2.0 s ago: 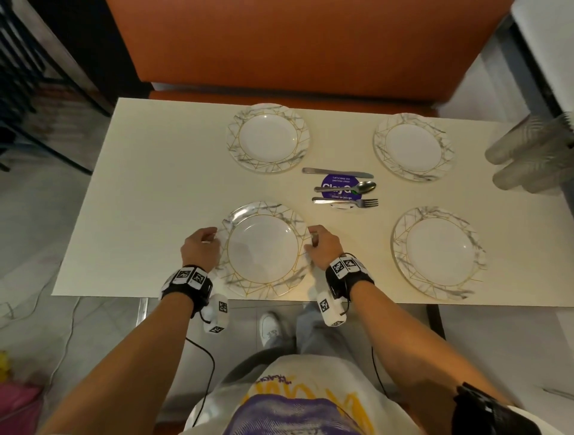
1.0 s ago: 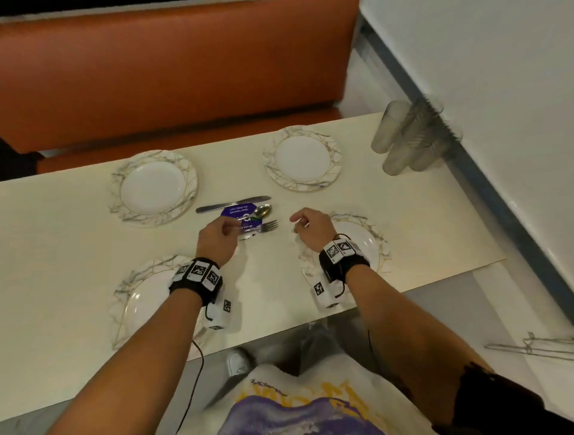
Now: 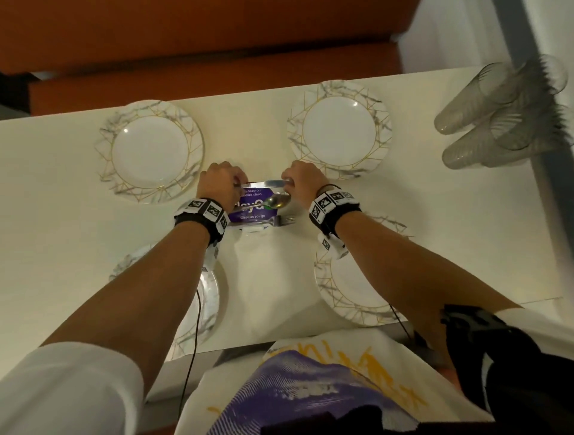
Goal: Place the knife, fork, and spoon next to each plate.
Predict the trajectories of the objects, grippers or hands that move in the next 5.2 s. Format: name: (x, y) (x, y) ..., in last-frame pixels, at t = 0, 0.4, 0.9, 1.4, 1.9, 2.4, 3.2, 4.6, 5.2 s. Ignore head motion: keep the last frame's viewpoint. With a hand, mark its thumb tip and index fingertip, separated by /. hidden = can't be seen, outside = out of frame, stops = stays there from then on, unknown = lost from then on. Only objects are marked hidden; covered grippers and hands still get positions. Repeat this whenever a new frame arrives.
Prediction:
silver table knife: hidden hidden hidden hidden (248, 249) (256, 280) (240, 299) stops
silver table knife: hidden hidden hidden hidden hidden hidden hidden (313, 257) (440, 247)
silver table knife: (263, 184) (263, 185) (242, 152) (227, 183) (200, 234) (201, 268) (177, 277) (304, 264) (364, 237)
left hand: (241, 190)/(244, 186) (240, 188)/(244, 187) (233, 166)/(232, 164) (232, 193)/(230, 188) (206, 241)/(203, 237) (205, 273)/(202, 267) (180, 281)/(179, 275) (305, 270)/(308, 262) (364, 248)/(364, 240)
right hand: (287, 183)/(287, 183) (286, 184)/(287, 181) (283, 140)/(285, 129) (235, 176)/(237, 176) (254, 240)/(250, 249) (259, 271)/(262, 274) (243, 298)/(238, 269) (316, 252)/(316, 250) (444, 241)/(439, 240)

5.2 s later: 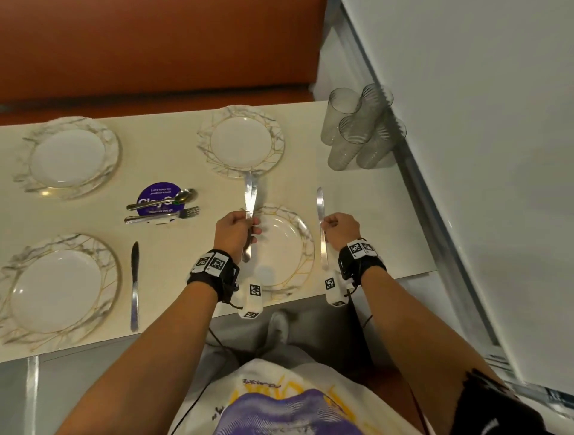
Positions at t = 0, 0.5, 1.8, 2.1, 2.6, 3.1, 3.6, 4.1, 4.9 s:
silver table knife: (322, 228) (331, 242) (323, 248) (327, 242) stops
silver table knife: (248, 215) (263, 217) (264, 226) (265, 226) (254, 210) (161, 161) (111, 148) (161, 156) (230, 161)
left hand: (249, 225)/(251, 219) (264, 225)/(267, 220) (262, 232)/(270, 225) (263, 231)/(269, 224) (255, 216)/(258, 208) (132, 181)/(133, 170) (67, 132)/(85, 135) (153, 143)/(155, 136) (183, 139)/(184, 136)
right hand: (325, 222)/(322, 223) (333, 236)/(336, 240) (326, 244)/(320, 226) (330, 233)/(327, 217) (267, 167)/(268, 167) (195, 140)/(195, 141) (149, 171)/(146, 162) (162, 163)/(158, 167) (228, 165)/(226, 170)

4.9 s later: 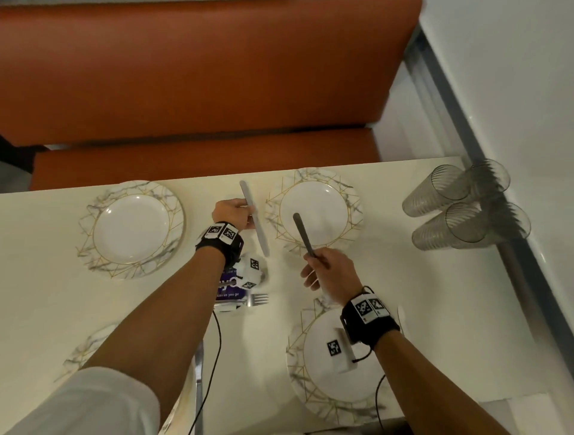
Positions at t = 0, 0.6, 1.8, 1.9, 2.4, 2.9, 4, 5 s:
silver table knife: (310, 250) (318, 250) (311, 250) (302, 248) (192, 270) (81, 259) (89, 250) (69, 231)
left hand: (253, 212)/(253, 207) (257, 213)/(250, 206) (245, 225)/(247, 215) (242, 229)/(246, 222) (177, 265)/(181, 260) (50, 260)/(56, 254) (70, 260)/(70, 239) (72, 255)/(76, 239)
right hand: (309, 256)/(306, 260) (316, 251)/(313, 257) (311, 252)/(307, 247) (298, 248)/(297, 244) (176, 279)/(179, 273) (100, 316)/(87, 313) (118, 295)/(103, 293) (146, 291)/(134, 288)

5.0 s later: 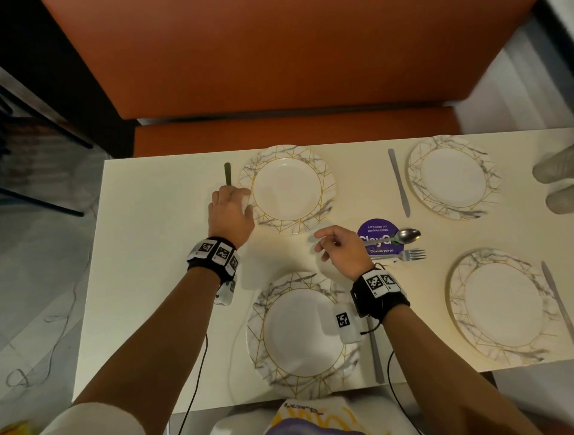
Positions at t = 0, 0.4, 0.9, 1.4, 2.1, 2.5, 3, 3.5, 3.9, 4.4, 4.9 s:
silver spoon: hidden hidden hidden hidden hidden (399, 291) (391, 324) (390, 325) (391, 327) (396, 324) (396, 324)
silver spoon: (395, 238) (395, 238) (385, 239) (387, 223) (382, 247) (359, 283) (334, 294) (333, 294) (338, 293) (377, 290) (466, 273)
left hand: (248, 209)/(248, 195) (334, 231)/(338, 222) (384, 243)/(384, 239) (393, 231)/(394, 226) (408, 262)/(392, 254) (377, 297)/(367, 291) (343, 307)/(342, 305) (338, 304)/(341, 300) (344, 305)/(345, 299) (389, 303)/(388, 300) (488, 281)/(489, 285)
right hand: (328, 241)/(317, 239) (385, 241)/(375, 237) (414, 233)/(415, 229) (420, 201)/(417, 201) (393, 235)/(392, 236) (399, 276)/(398, 288) (385, 311)/(390, 314) (386, 312)/(391, 312) (388, 314)/(391, 313) (400, 290)/(398, 286) (507, 261)/(505, 267)

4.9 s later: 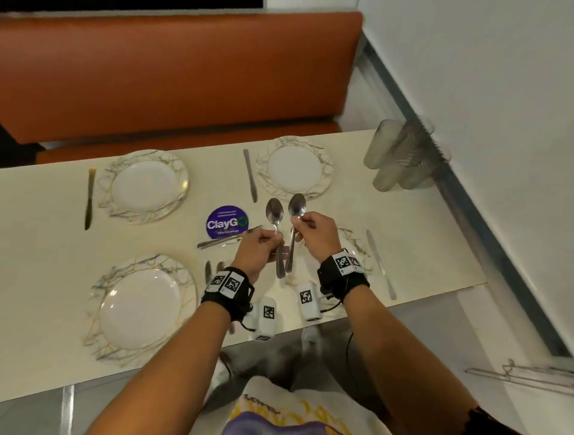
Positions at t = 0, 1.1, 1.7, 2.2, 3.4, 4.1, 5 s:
silver spoon: (293, 231) (397, 260) hidden hidden (396, 258) stops
silver spoon: (277, 236) (335, 239) (336, 234) (321, 218) (268, 183) (277, 191) (272, 186)
left hand: (280, 236)/(281, 239) (333, 240)/(342, 238) (336, 235)/(343, 235) (324, 218)/(326, 217) (240, 175)/(239, 170) (235, 173)/(238, 171) (218, 174)/(224, 176)
right hand: (294, 219)/(296, 225) (394, 253)/(396, 257) (388, 229)/(386, 232) (328, 192)/(324, 193) (270, 191)/(270, 191) (279, 197)/(279, 197) (274, 194)/(273, 193)

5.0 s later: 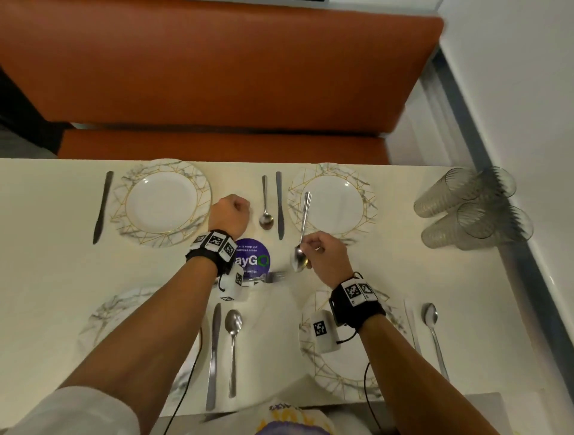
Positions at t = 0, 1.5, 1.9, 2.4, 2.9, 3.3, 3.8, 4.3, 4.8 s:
silver spoon: (303, 232) (82, 207) (84, 203) stops
bunch of silver forks: (257, 279) (257, 279) (257, 279) (257, 279) (257, 279) (249, 279) (262, 277) (261, 243) (244, 257)
left hand: (242, 205)/(249, 207) (71, 216)/(80, 213) (76, 211)/(80, 211) (74, 207)/(74, 210) (120, 223)/(123, 220) (232, 269)/(231, 267) (251, 278)/(253, 276) (254, 253)/(254, 250) (247, 261)/(241, 258)
right hand: (304, 244)/(303, 243) (159, 246)/(148, 246) (160, 242)/(150, 242) (165, 244)/(155, 244) (199, 255)/(191, 252) (272, 272)/(274, 263) (286, 275)/(283, 274) (269, 227)/(275, 226) (249, 240)/(245, 233)

